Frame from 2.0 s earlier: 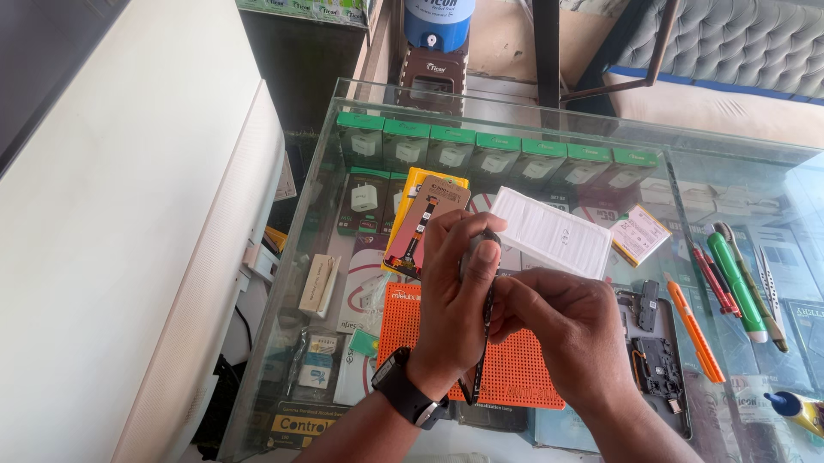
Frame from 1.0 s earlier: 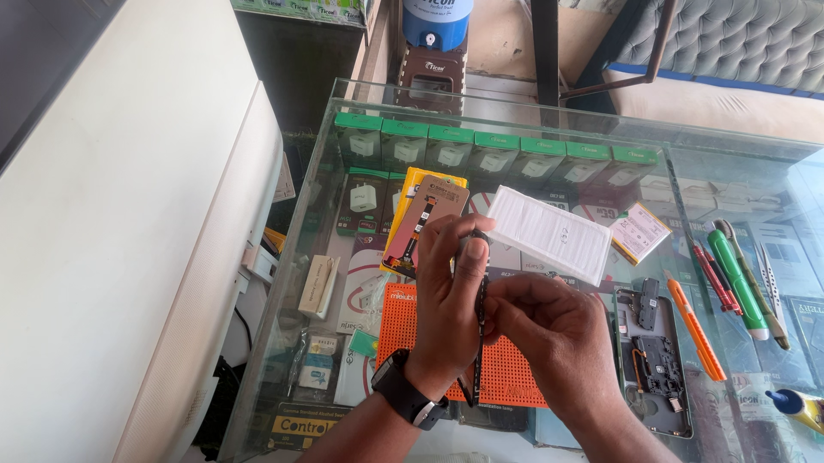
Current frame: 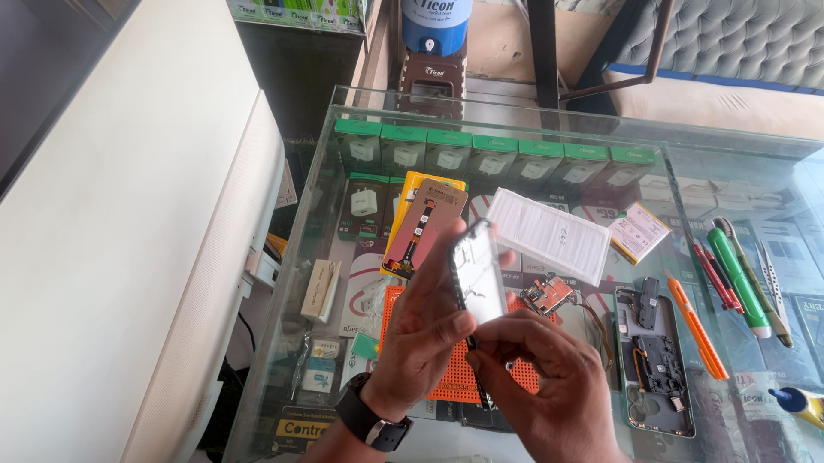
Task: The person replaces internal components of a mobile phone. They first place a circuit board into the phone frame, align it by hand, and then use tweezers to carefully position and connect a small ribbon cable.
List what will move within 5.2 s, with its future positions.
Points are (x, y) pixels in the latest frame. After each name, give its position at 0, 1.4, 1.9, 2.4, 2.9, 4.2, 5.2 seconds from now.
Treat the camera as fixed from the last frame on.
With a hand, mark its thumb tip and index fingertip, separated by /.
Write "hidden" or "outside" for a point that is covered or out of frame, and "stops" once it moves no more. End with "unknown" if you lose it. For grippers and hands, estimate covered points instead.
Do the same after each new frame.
black and silver phone frame: (487, 313) (494, 320) (500, 323) (500, 322) (499, 324) (501, 333) (498, 334)
left hand: (471, 315)/(460, 221) (461, 288)/(488, 233) (468, 290)/(493, 231) (469, 289)/(497, 232) (467, 290)/(496, 234) (475, 291)/(521, 249) (479, 287)/(525, 248)
right hand: (474, 361)/(479, 344) (512, 303)/(514, 279) (503, 294)/(535, 242) (510, 291)/(539, 253) (508, 290)/(540, 257) (509, 294)/(524, 242) (521, 285)/(515, 228)

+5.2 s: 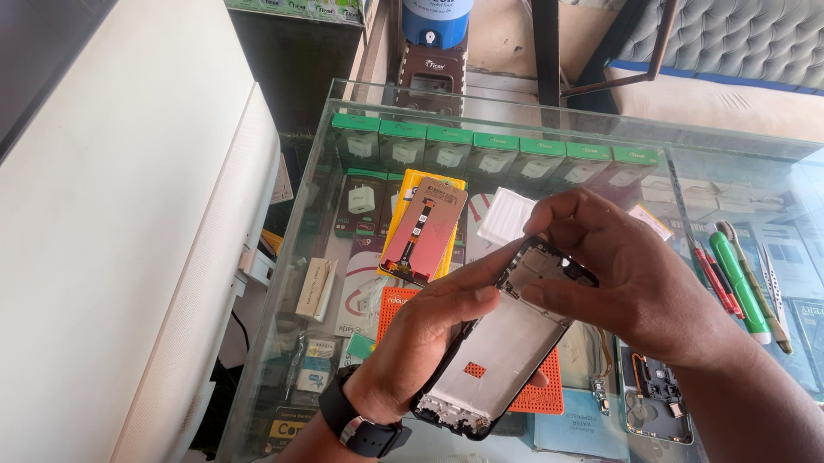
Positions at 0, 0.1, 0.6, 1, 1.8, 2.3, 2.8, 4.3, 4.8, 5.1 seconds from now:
left hand: (485, 290)/(532, 250) (490, 290)/(532, 247) (482, 290)/(524, 242) (477, 282)/(511, 228) (483, 291)/(515, 231) (484, 295)/(517, 233) (494, 300)/(516, 235) (497, 307)/(536, 250) (496, 301)/(534, 259) (489, 297)/(530, 252)
right hand: (527, 289)/(522, 230) (533, 294)/(531, 235) (529, 273)/(528, 226) (518, 306)/(521, 277) (516, 304)/(517, 289) (533, 312)/(528, 279) (518, 305)/(521, 282) (532, 298)/(558, 249) (533, 299)/(538, 245) (534, 296)/(534, 237)

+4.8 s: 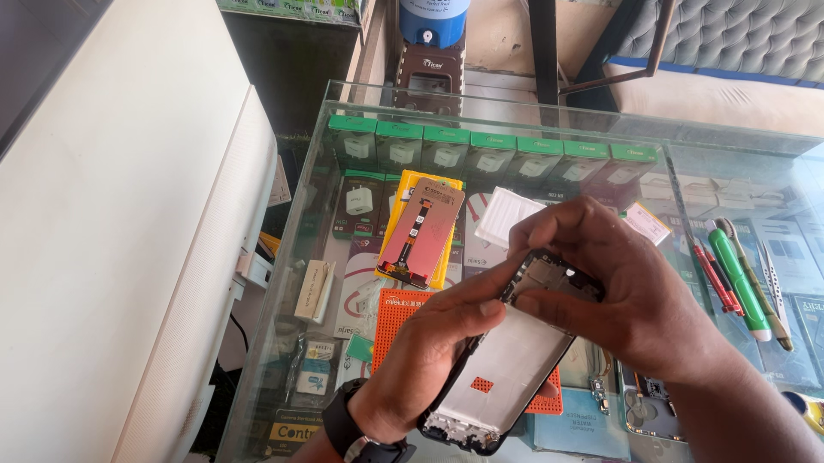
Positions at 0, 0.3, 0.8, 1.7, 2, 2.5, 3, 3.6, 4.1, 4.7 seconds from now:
black and silver phone frame: (511, 351) (507, 347) (507, 344) (506, 347) (506, 347) (507, 347) (506, 347) (509, 322) stops
left hand: (493, 303)/(532, 259) (486, 299)/(527, 252) (487, 297)/(526, 252) (490, 299)/(530, 258) (490, 298)/(528, 256) (493, 298)/(532, 255) (493, 298)/(527, 254) (476, 273)/(509, 222) (482, 274)/(513, 223) (475, 274)/(508, 225)
right hand: (531, 300)/(535, 246) (532, 297)/(530, 238) (524, 294)/(522, 232) (526, 297)/(521, 236) (527, 293)/(523, 237) (530, 291)/(526, 239) (526, 292)/(522, 243) (504, 300)/(509, 259) (510, 288)/(510, 261) (511, 295)/(520, 264)

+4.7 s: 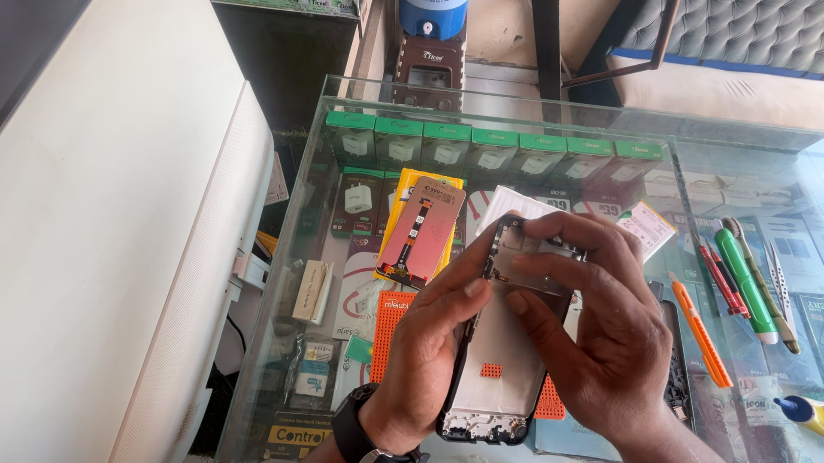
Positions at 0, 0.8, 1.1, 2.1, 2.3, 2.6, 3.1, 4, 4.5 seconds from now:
black and silver phone frame: (510, 331) (510, 336) (517, 341) (523, 350) (527, 354) (526, 352) (523, 351) (511, 381) (564, 371)
left hand: (477, 279)/(510, 227) (485, 285)/(526, 234) (482, 294)/(535, 234) (494, 304)/(546, 247) (501, 305)/(552, 251) (502, 305)/(550, 251) (494, 305)/(540, 252) (494, 327)/(546, 272) (543, 327)/(585, 266)
right hand: (513, 301)/(523, 269) (529, 310)/(516, 275) (552, 309)/(552, 283) (560, 310)/(566, 222) (549, 309)/(557, 225) (543, 304)/(555, 218) (545, 302)/(553, 217) (537, 333)/(558, 255) (592, 318)/(595, 247)

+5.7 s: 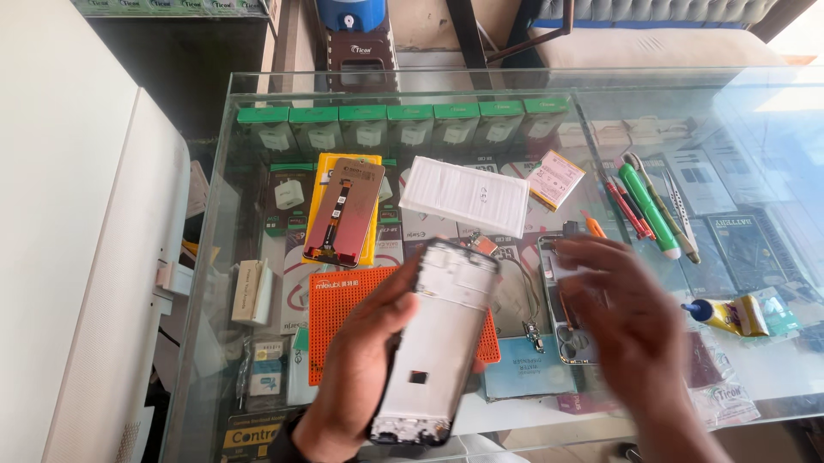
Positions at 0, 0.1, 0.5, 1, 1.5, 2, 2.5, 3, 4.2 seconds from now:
black and silver phone frame: (436, 341) (421, 339) (438, 345) (441, 353) (465, 372) (481, 406) (489, 416) (494, 422) (488, 436)
metal tweezers: (680, 206) (680, 206) (680, 206) (666, 267) (640, 376) (598, 383) (583, 413) (590, 415) (602, 423)
left hand: (408, 296)/(459, 242) (386, 292)/(434, 239) (401, 299)/(464, 240) (396, 309)/(455, 232) (417, 326)/(467, 237) (420, 380)/(481, 270) (428, 393)/(495, 280) (433, 408)/(499, 285) (432, 423)/(510, 289)
right hand: (574, 298)/(573, 261) (650, 274)/(638, 250) (686, 206)/(689, 198) (698, 210)/(704, 193) (676, 423)/(658, 368) (617, 378)/(581, 376) (607, 417)/(617, 389) (619, 430)/(618, 396) (613, 443)/(614, 396)

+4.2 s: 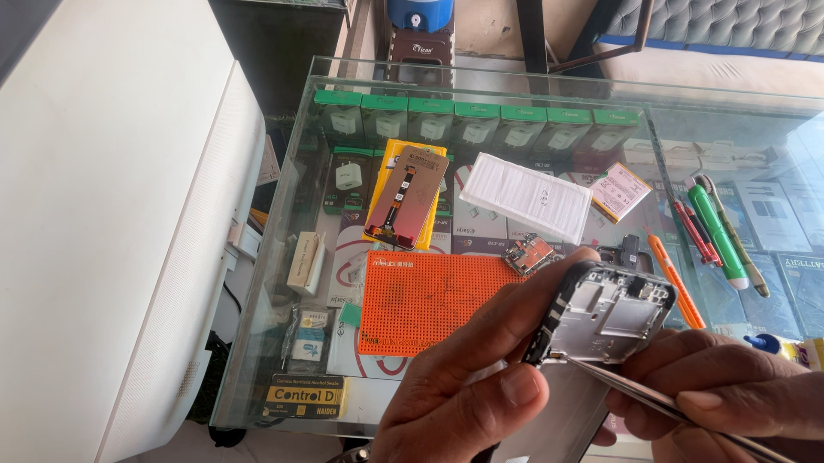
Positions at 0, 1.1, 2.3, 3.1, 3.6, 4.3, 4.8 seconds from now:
black and silver phone frame: (564, 392) (567, 391) (554, 378) (551, 376) (546, 375) (546, 381) (553, 387)
metal tweezers: (669, 405) (648, 406) (636, 394) (634, 393) (626, 391) (628, 396) (661, 407)
left hand: (524, 363)/(585, 269) (516, 358)/(580, 265) (506, 353)/(564, 258) (502, 347)/(567, 252) (504, 356)/(557, 257) (503, 363)/(548, 258) (502, 369)/(555, 261)
right hand: (668, 440)/(679, 386) (677, 437)/(666, 395) (672, 429)/(655, 390) (646, 416)/(658, 377) (641, 427)/(642, 379) (646, 438)/(640, 383) (665, 426)/(693, 394)

